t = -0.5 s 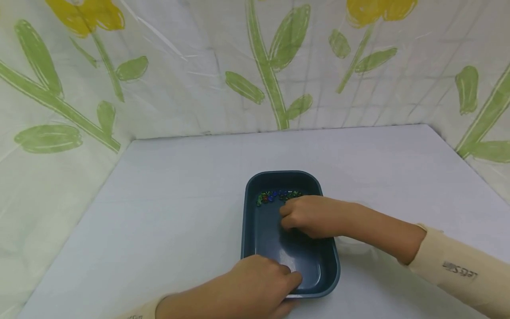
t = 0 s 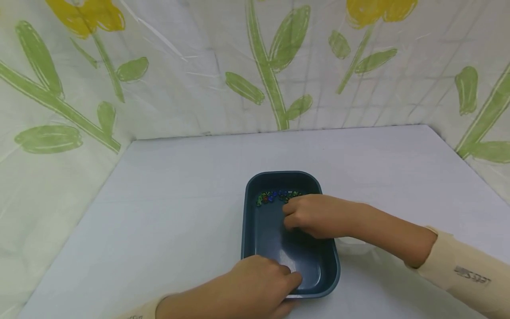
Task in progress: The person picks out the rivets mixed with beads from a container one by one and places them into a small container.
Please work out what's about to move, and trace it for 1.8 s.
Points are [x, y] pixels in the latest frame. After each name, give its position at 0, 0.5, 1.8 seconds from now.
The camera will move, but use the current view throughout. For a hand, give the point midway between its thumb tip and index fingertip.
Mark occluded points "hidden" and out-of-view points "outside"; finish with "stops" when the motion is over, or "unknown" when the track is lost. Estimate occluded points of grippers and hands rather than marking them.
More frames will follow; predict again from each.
right hand: [291, 228] [299, 227] [331, 223]

